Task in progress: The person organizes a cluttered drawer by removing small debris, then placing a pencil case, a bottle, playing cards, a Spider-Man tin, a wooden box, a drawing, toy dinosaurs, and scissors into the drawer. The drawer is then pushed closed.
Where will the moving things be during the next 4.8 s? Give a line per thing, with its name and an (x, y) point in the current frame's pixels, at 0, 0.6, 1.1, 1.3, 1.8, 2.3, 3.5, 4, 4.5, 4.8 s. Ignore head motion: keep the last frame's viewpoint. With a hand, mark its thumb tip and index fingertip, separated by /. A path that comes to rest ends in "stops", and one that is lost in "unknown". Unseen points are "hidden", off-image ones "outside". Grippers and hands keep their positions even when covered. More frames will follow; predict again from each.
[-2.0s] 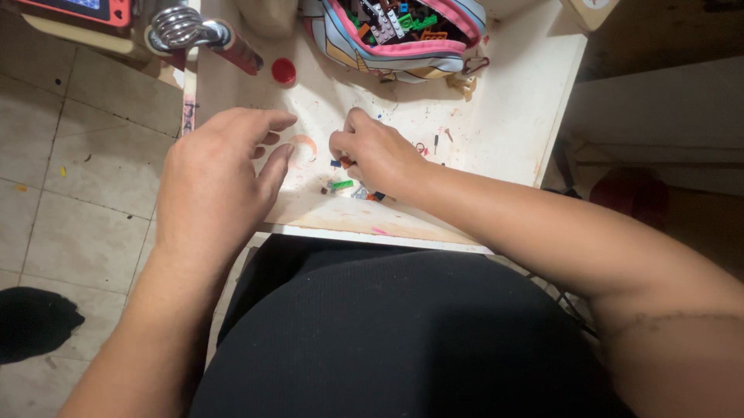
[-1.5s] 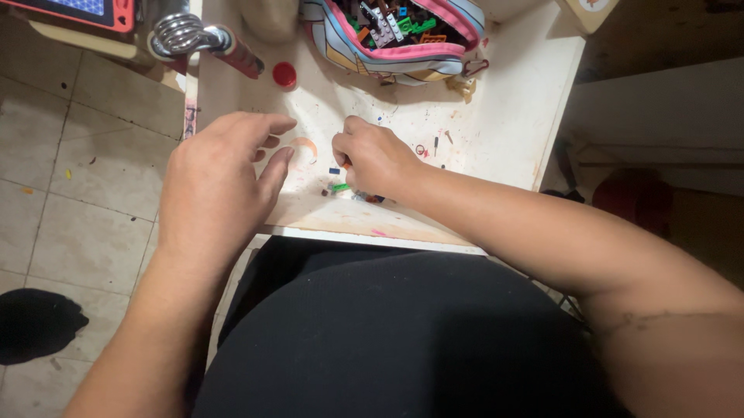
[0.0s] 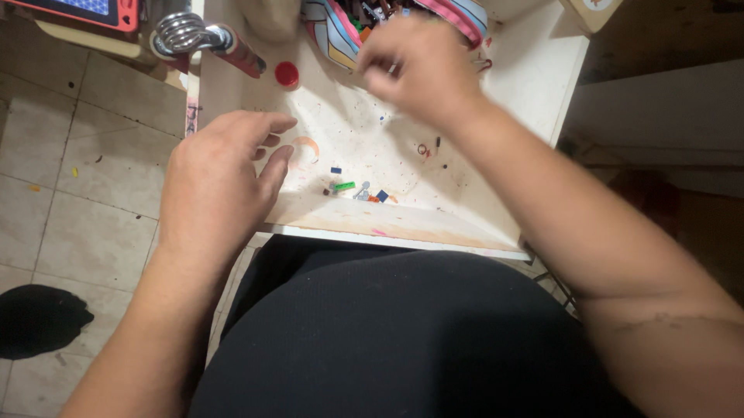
right hand: (377, 76)/(370, 68) (362, 180)/(349, 165) (335, 194)/(321, 191) (339, 195)/(330, 192) (350, 189)/(336, 180) (343, 183)/(332, 174) unknown

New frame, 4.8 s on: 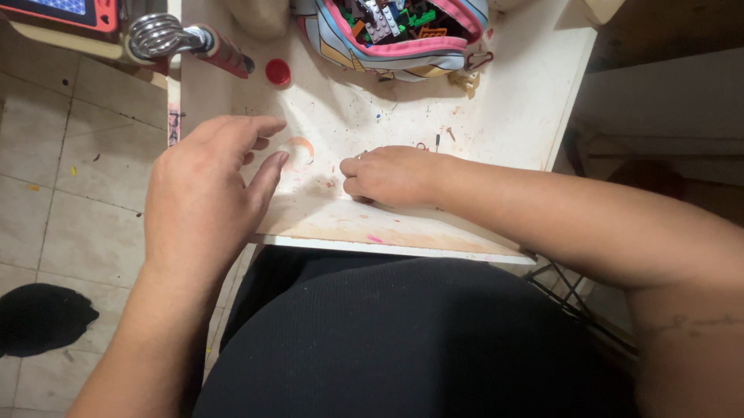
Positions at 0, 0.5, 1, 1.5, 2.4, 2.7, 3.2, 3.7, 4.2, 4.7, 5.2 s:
striped unicorn pencil case: (393, 35) (393, 35) (393, 35) (393, 35) (393, 35) (393, 35) (393, 35) (382, 0) (382, 98) (358, 108) (346, 122)
left hand: (283, 156)/(274, 123) (282, 160)/(276, 129) (280, 159)/(274, 128) (280, 160)/(274, 128) (280, 160)/(273, 128) (278, 160)/(272, 129) (301, 154)/(295, 120) (336, 24)/(346, 12) (336, 97)/(329, 80) (272, 59)/(273, 45) (272, 52)/(265, 26)
right hand: (368, 202)/(367, 196) (366, 169)/(363, 163) (395, 201)/(394, 180) (382, 185)/(375, 181) (363, 200)/(371, 185) (363, 188)/(356, 187) (393, 23)/outside outside (395, 72)/(398, 56) (326, 46)/(327, 30) (299, 76)/(298, 56)

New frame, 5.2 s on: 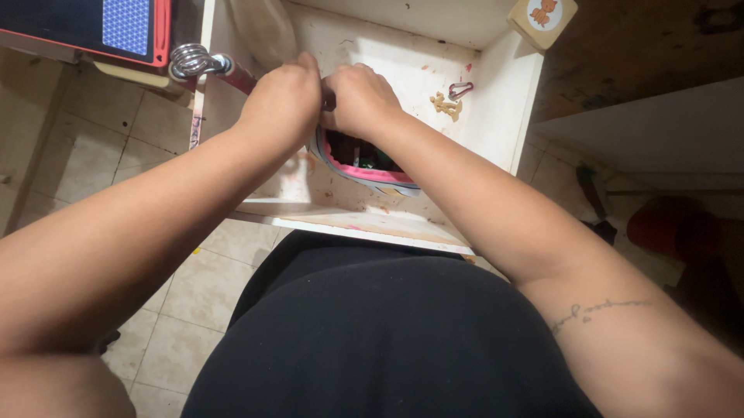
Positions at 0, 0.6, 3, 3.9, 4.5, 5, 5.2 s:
striped unicorn pencil case: (360, 157) (391, 154) hidden outside stops
clear plastic bottle: (263, 31) (263, 31) (263, 31) (285, 35) (365, 122) (357, 104) (355, 100)
red bottle cap: hidden hidden (281, 97) outside (382, 87) (381, 78) (379, 74)
left hand: (305, 100)/(302, 81) (339, 110)/(340, 96) unknown
right hand: (325, 120)/(326, 104) (369, 112)/(372, 101) (297, 114)/(277, 104) (278, 6)/outside (377, 115)/(383, 73) (384, 100)/(383, 67) (375, 108)/(391, 67)

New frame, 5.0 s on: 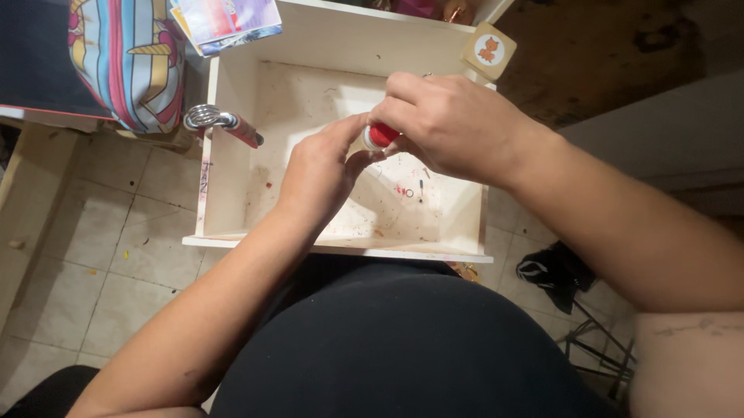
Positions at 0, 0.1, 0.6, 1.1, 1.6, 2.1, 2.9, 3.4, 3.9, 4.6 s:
clear plastic bottle: (364, 149) (362, 145) (352, 115) hidden hidden hidden hidden hidden hidden hidden
red bottle cap: (382, 134) (380, 130) (363, 104) hidden hidden hidden hidden hidden hidden hidden
red hand grip strengthener: (221, 122) (221, 122) (221, 122) (221, 122) (221, 122) (221, 122) (221, 122) (199, 106) (233, 112) (245, 106)
stack of trading cards: (227, 22) (227, 22) (227, 22) (227, 22) (227, 22) (216, 33) (283, 61) (421, 64) (573, 109) (446, 122)
wooden tile with animal picture: (489, 50) (489, 50) (489, 50) (489, 50) (489, 50) (502, 55) (338, 133) (434, 140) (555, 181) (459, 192)
left hand: (378, 155)/(377, 114) (376, 152)/(375, 113) (365, 126)/(356, 85) (72, 36)/(58, 6) unknown
right hand: (387, 149)/(385, 122) (379, 156)/(392, 122) (359, 137)/(379, 83) (423, 172)/(436, 122) (457, 166)/(477, 123) (513, 43)/(530, 28) (315, 61)/(315, 82) (433, 67)/(420, 76) (571, 114)/(559, 110) (443, 132)/(437, 133)

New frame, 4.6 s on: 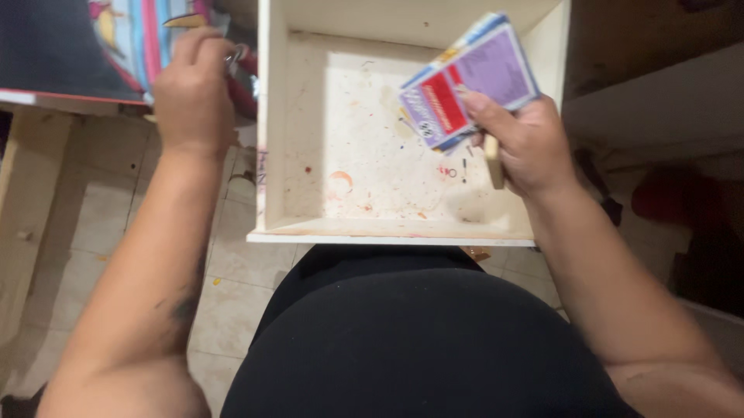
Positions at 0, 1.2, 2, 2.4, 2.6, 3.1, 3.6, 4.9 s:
stack of trading cards: (470, 84) (62, 27) hidden hidden hidden hidden hidden hidden
wooden tile with animal picture: (493, 161) hidden outside outside hidden hidden hidden hidden
white wooden drawer: (401, 118) (401, 118) (401, 118) (390, 123) (383, 125) (374, 115) (382, 113) (656, 159)
tan toy dinosaur: (451, 109) (451, 109) (510, 116) (545, 120) hidden hidden hidden hidden
small pink carabiner: (463, 92) (463, 92) (506, 100) (529, 104) hidden hidden hidden hidden
left hand: (218, 63)/(228, 52) (76, 34)/(2, 1) (336, 193)/(331, 178) (242, 175)/(255, 172) (253, 179)/(267, 179) (247, 147)/(259, 141) (262, 140)/(275, 133) (352, 44)/(353, 63)

